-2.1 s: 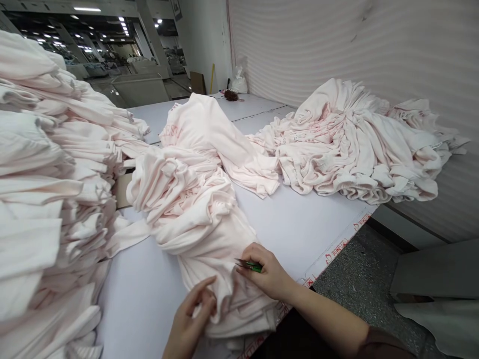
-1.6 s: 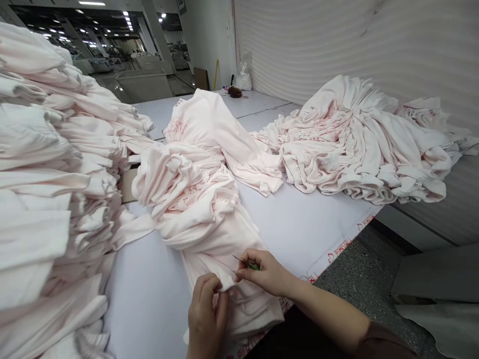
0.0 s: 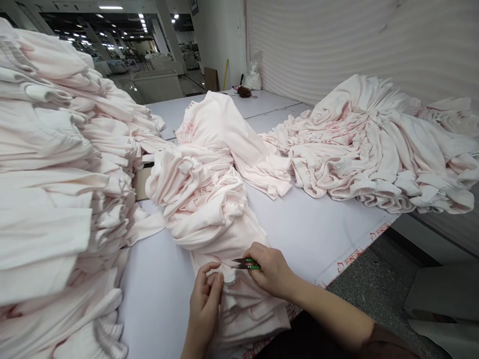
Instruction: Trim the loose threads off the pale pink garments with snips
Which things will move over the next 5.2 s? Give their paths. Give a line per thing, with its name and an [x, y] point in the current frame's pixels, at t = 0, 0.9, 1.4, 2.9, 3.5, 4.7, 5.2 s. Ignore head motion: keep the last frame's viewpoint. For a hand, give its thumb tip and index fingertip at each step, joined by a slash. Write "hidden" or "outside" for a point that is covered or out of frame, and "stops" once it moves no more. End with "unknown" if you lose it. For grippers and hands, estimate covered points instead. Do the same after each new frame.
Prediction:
green thread snips: [246, 263] [250, 207] [248, 216] [246, 219] [247, 215] [248, 198] [254, 178]
pale pink garment: [225, 263] [230, 212] [229, 218] [227, 223] [229, 224] [237, 231] [230, 212]
left hand: [220, 273]/[218, 266] [245, 218]/[231, 219] [225, 231]/[230, 227] [225, 238]/[231, 240] [220, 228]/[215, 227] [227, 194]/[219, 198] [193, 157]/[180, 167]
right hand: [251, 268]/[243, 266] [240, 211]/[242, 211] [245, 223]/[237, 215] [242, 223]/[236, 223] [249, 218]/[241, 217] [241, 200]/[243, 203] [244, 179]/[246, 180]

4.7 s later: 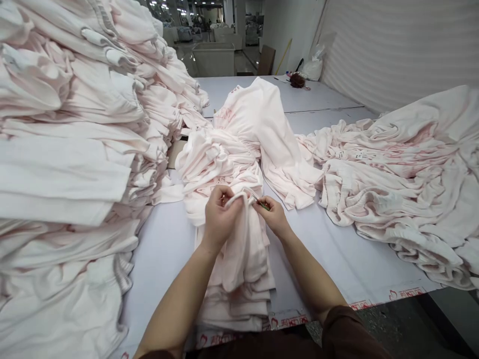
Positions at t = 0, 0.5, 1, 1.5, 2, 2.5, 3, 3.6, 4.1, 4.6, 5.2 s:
green thread snips: [261, 203] [273, 186] [251, 237] [246, 241] [248, 255] [247, 253] [246, 249] [237, 249] [250, 237] [255, 239] [243, 255]
pale pink garment: [239, 234] [238, 215] [231, 230] [220, 236] [223, 240] [222, 241] [220, 242] [219, 247] [221, 257] stops
left hand: [240, 197]/[231, 199] [218, 152]/[203, 159] [236, 241]/[232, 242] [219, 255]/[221, 259] [224, 259]/[221, 271] [222, 260]/[221, 274] [219, 261]/[217, 274] [213, 244]/[215, 234] [202, 241]/[196, 242] [217, 277]/[213, 280] [237, 284]/[232, 292]
right hand: [253, 203]/[255, 206] [263, 184]/[265, 185] [241, 241]/[238, 239] [241, 249]/[237, 240] [244, 258]/[238, 248] [241, 258]/[236, 248] [240, 254]/[235, 250] [231, 255]/[228, 246] [249, 243]/[242, 235] [251, 249]/[247, 246] [251, 254]/[241, 249]

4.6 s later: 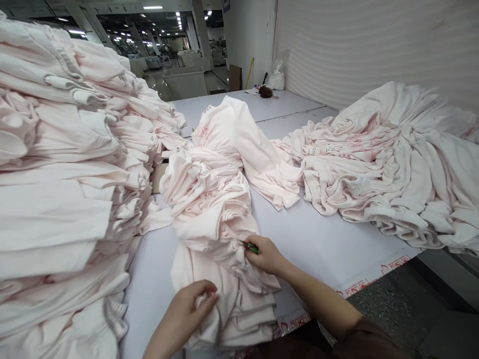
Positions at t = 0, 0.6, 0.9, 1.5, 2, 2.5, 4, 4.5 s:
green thread snips: [250, 246] [241, 265] [245, 267] [245, 281] [240, 278] [244, 275] [251, 276] [250, 281]
left hand: [217, 293]/[215, 298] [239, 296]/[235, 306] [236, 276]/[240, 276] [225, 292]/[228, 301] [224, 293]/[229, 302] [227, 291]/[227, 294] [228, 289]/[235, 291] [225, 293]/[233, 301]
right hand: [248, 257]/[244, 255] [248, 262]/[238, 259] [250, 269]/[241, 267] [245, 285]/[239, 276] [240, 283]/[235, 279] [241, 283]/[236, 270] [257, 279]/[246, 275] [245, 287]/[240, 281]

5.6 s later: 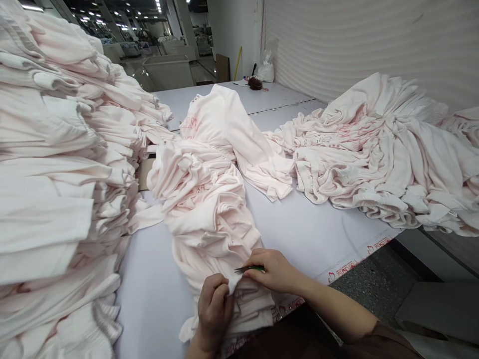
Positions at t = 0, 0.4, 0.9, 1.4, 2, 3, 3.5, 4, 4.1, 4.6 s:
green thread snips: [250, 268] [246, 271] [232, 270] [233, 234] [232, 231] [217, 244] [215, 255] [216, 253] [214, 253] [213, 256]
pale pink garment: [220, 264] [218, 264] [216, 262] [214, 261] [210, 255] [194, 248] stops
left hand: [222, 286]/[230, 294] [223, 283]/[227, 286] [215, 269]/[214, 258] [196, 272]/[189, 279] [194, 258]/[193, 255] [192, 267]/[195, 268] [193, 268]/[195, 278] [192, 269]/[195, 282] stops
right hand: [244, 275]/[239, 272] [245, 276]/[238, 268] [232, 277]/[229, 269] [230, 236]/[229, 236] [230, 235]/[224, 233] [218, 249]/[211, 245] [212, 258]/[208, 253] [212, 257]/[208, 252] [209, 260]/[205, 253] [207, 262]/[203, 255]

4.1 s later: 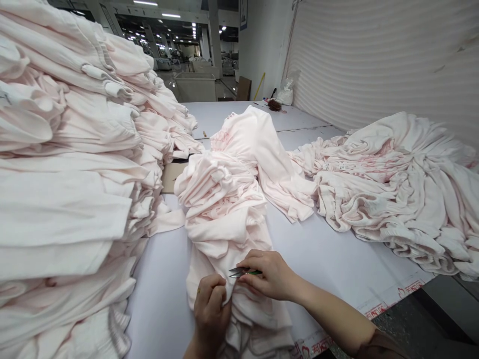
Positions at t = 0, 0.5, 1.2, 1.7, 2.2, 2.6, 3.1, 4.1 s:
green thread snips: [245, 272] [245, 277] [236, 269] [243, 243] [253, 224] [255, 250] [262, 269] [256, 269]
pale pink garment: [225, 265] [224, 267] [224, 266] [230, 260] [238, 246] [239, 244] [240, 258] [237, 260]
left hand: [222, 287]/[226, 304] [222, 287]/[225, 304] [217, 270]/[215, 264] [226, 290]/[226, 304] [243, 262]/[234, 249] [234, 255]/[236, 258] [235, 274]/[234, 289] [238, 277]/[236, 294]
right hand: [241, 279]/[235, 271] [239, 282]/[234, 273] [237, 276]/[233, 267] [242, 247]/[231, 226] [245, 227]/[239, 222] [256, 255]/[250, 251] [258, 274]/[253, 264] [256, 270]/[250, 269]

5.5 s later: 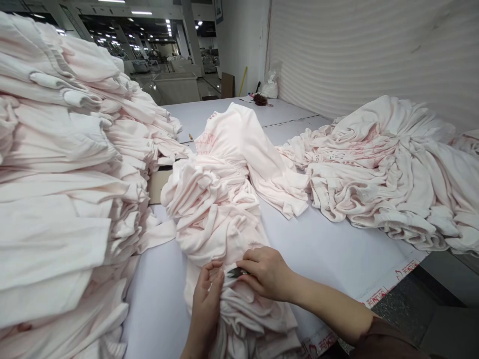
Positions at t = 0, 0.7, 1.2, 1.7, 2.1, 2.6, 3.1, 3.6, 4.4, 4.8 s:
green thread snips: [239, 272] [242, 247] [242, 258] [240, 266] [242, 264] [235, 262] [235, 264] [241, 250] [246, 222] [245, 251]
pale pink garment: [227, 262] [224, 249] [220, 258] [221, 260] [221, 261] [221, 261] [216, 263] [217, 260] [232, 242] [228, 251]
left hand: [223, 268]/[222, 265] [232, 256]/[232, 252] [219, 272]/[222, 283] [219, 277]/[222, 290] [221, 278]/[222, 292] [218, 283]/[224, 294] [207, 272]/[204, 266] [225, 283]/[222, 287] [245, 245]/[235, 249] [229, 263]/[231, 266]
right hand: [238, 277]/[238, 272] [233, 254]/[230, 258] [239, 264]/[233, 257] [237, 269]/[232, 263] [238, 269]/[234, 264] [236, 266]/[232, 264] [233, 271]/[227, 261] [235, 259]/[231, 251] [238, 222]/[238, 227] [238, 256]/[240, 250]

